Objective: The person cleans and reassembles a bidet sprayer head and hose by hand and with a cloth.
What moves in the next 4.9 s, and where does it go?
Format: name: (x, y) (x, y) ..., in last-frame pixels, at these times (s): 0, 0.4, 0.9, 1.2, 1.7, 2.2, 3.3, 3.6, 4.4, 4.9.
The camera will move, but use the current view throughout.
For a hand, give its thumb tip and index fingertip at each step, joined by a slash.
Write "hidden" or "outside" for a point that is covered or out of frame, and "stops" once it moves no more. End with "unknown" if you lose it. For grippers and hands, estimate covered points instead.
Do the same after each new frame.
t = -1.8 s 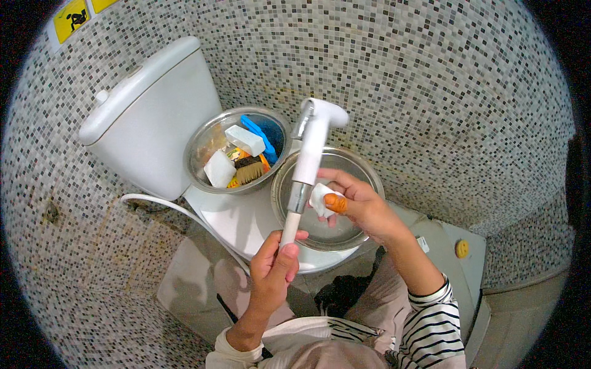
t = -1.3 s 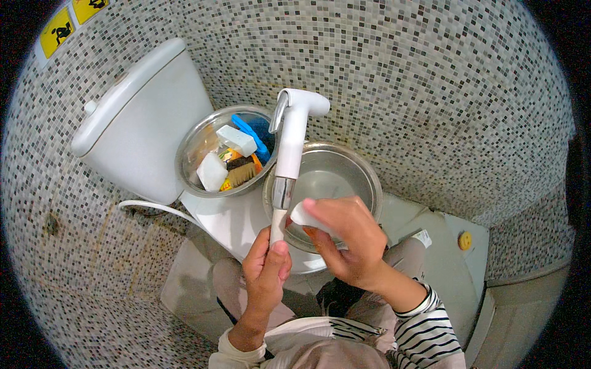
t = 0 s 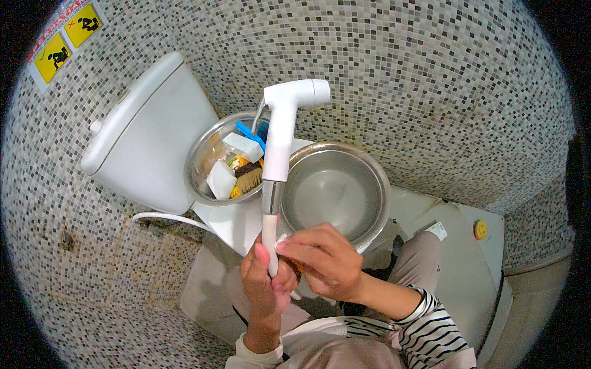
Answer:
white bidet sprayer with hose: (276, 161) (271, 163) (265, 163) (261, 163) (170, 133) (63, 76) hidden hidden hidden hidden
small white sponge: (282, 242) (276, 241) (272, 247) (272, 238) (276, 245) (185, 238) (197, 105) (330, 213) (340, 236) (342, 220)
left hand: (249, 245)/(279, 222) (248, 242)/(273, 219) (242, 243)/(271, 225) (242, 246)/(263, 223) (159, 199)/(199, 165) (50, 69)/(82, 31) unknown
right hand: (295, 254)/(286, 245) (288, 256)/(277, 245) (287, 267)/(276, 252) (284, 264)/(272, 249) (291, 261)/(276, 246) (152, 256)/(152, 237) (168, 123)/(165, 119) (330, 223)/(318, 210) (352, 233)/(341, 221) (338, 208)/(341, 205)

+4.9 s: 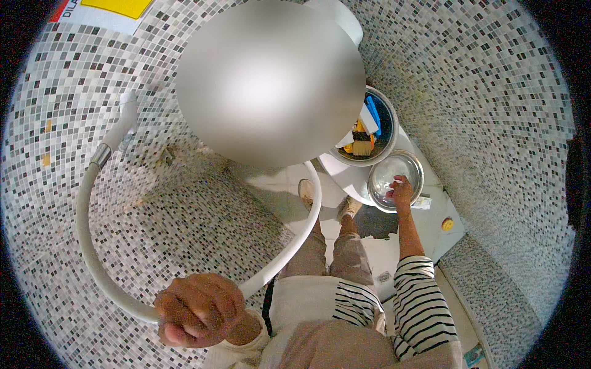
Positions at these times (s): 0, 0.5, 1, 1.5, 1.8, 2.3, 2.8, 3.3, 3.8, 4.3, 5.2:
white bidet sprayer with hose: (125, 303) (142, 342) (158, 313) (204, 267) (139, 274) (83, 301) (73, 331) (92, 354) (73, 326) (58, 318) (102, 329)
small white sponge: (392, 188) (392, 184) (393, 179) (296, 284) (279, 291) (280, 264) outside (248, 255) (193, 290) (172, 305) (180, 263)
left hand: (162, 329)/(195, 334) outside/(229, 361) (226, 356)/(240, 344) (265, 310)/(266, 308) (172, 301)/(203, 304) (62, 278)/(81, 298) (56, 324)/(34, 279) (53, 316)/(68, 347) unknown
right hand: (394, 182)/(395, 179) (408, 175)/(407, 185) (394, 168)/(390, 166) (293, 296)/(276, 269) (258, 295)/(259, 272) (260, 275)/(259, 252) unknown

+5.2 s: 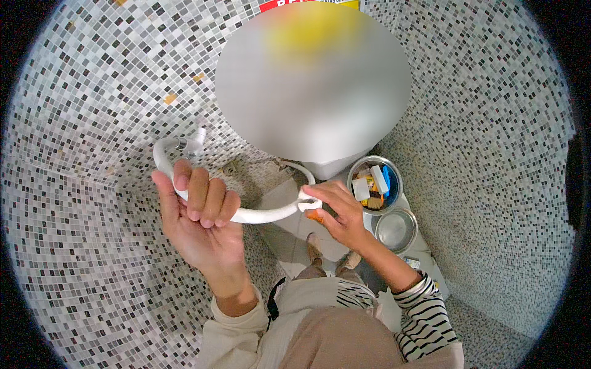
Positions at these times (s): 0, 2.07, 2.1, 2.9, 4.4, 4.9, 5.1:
white bidet sprayer with hose: (249, 216) (230, 285) (237, 284) (304, 285) (276, 222) (282, 230) (296, 233)
small white sponge: (309, 201) (334, 242) (336, 242) (350, 234) (387, 234) (385, 239) (381, 238)
left hand: (156, 175)/(179, 190) (258, 312)/(275, 314) (272, 316)/(283, 314) (265, 271)/(273, 269) (270, 231)/(288, 246) (276, 240)/(297, 252) (299, 243)/(311, 254)
right hand: (312, 214)/(308, 191) (340, 225)/(331, 228) (340, 227)/(330, 232) (349, 223)/(347, 227) (385, 234)/(384, 231) (385, 241)/(385, 234) (392, 232)/(391, 236)

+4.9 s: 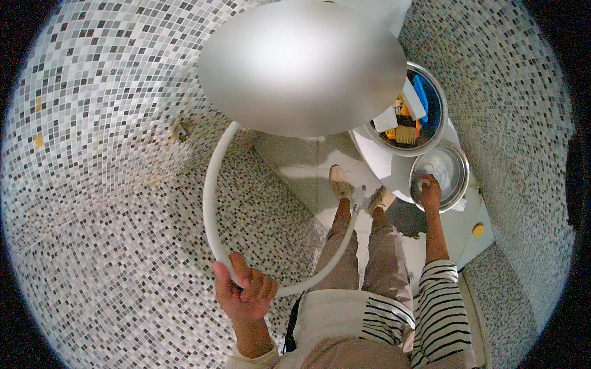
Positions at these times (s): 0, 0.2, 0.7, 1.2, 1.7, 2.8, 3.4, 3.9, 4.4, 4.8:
white bidet sprayer with hose: (216, 244) (239, 245) (281, 239) (294, 240) (299, 228) (303, 232) (311, 223) (322, 220) (317, 218) (316, 210)
small white sponge: (425, 182) (418, 184) (391, 194) (323, 214) (275, 270) (276, 160) (276, 134) (273, 118) (264, 111) (265, 95)
left hand: (208, 263)/(241, 281) (240, 268)/(271, 274) (287, 267)/(293, 274) (298, 275)/(298, 280) (296, 294)/(291, 296) (292, 304)/(295, 300) (289, 307)/(294, 304) (298, 312)/(301, 305) (296, 308)/(300, 306) (293, 304)/(297, 301)
right hand: (425, 185)/(425, 175) (434, 173)/(433, 177) (435, 170)/(439, 180) (340, 225)/(327, 207) (288, 285)/(269, 274) (291, 167)/(272, 163) (291, 137)/(274, 137) (293, 123)/(271, 120) (282, 114)/(264, 113) (278, 96)/(265, 94)

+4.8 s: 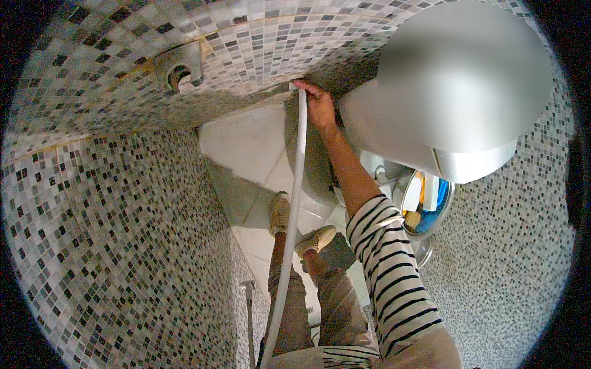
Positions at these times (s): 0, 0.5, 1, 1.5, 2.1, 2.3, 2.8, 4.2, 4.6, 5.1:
white bidet sprayer with hose: (287, 258) (281, 264) (279, 274) (272, 312) (272, 320) (263, 331) (264, 349) (278, 340) (289, 338) (286, 338)
small white sponge: (294, 86) (289, 150) (295, 167) (284, 256) (323, 283) (380, 275) (403, 260) hidden hidden (328, 327)
left hand: outside/(262, 363) outside/(255, 360) (262, 368)/(253, 355) (272, 365)/(269, 360) (278, 355)/(266, 353) (273, 359)/(262, 357) outside/(270, 367) (269, 353)/(285, 365) (278, 349)/(293, 362) (272, 345)/(289, 363)
right hand: (309, 99)/(297, 86) (304, 158)/(288, 150) (301, 185)/(290, 173) (293, 271)/(285, 260) (334, 284)/(332, 277) (390, 274)/(386, 267) (403, 260)/(407, 255) (406, 248)/(407, 241) (415, 249)/(415, 243) (328, 332)/(332, 324)

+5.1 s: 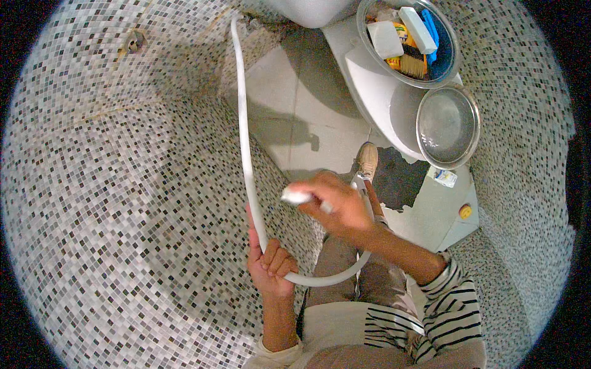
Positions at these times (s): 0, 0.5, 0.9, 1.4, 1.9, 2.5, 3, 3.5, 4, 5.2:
white bidet sprayer with hose: (258, 220) (272, 219) (273, 219) (258, 216) (265, 220) (268, 216) (273, 216) (273, 222) (273, 228) (286, 201)
small white sponge: (295, 196) (257, 176) (252, 158) (237, 158) (267, 209) (260, 186) (256, 164) (252, 187) (253, 192) (282, 202)
left hand: (249, 234)/(256, 255) (263, 233)/(266, 257) (266, 233)/(269, 263) (256, 238)/(260, 259) (258, 239)/(264, 267) (266, 240)/(274, 250) (270, 241)/(278, 266) (271, 242)/(275, 267) (268, 241)/(274, 267) (278, 237)/(288, 221)
right hand: (303, 208)/(297, 189) (277, 194)/(266, 187) (267, 165)/(255, 159) (253, 171)/(243, 164) (264, 203)/(260, 195) (260, 173)/(254, 168) (260, 160)/(255, 149) (266, 194)/(254, 190) (264, 202)/(253, 199) (276, 195)/(271, 191)

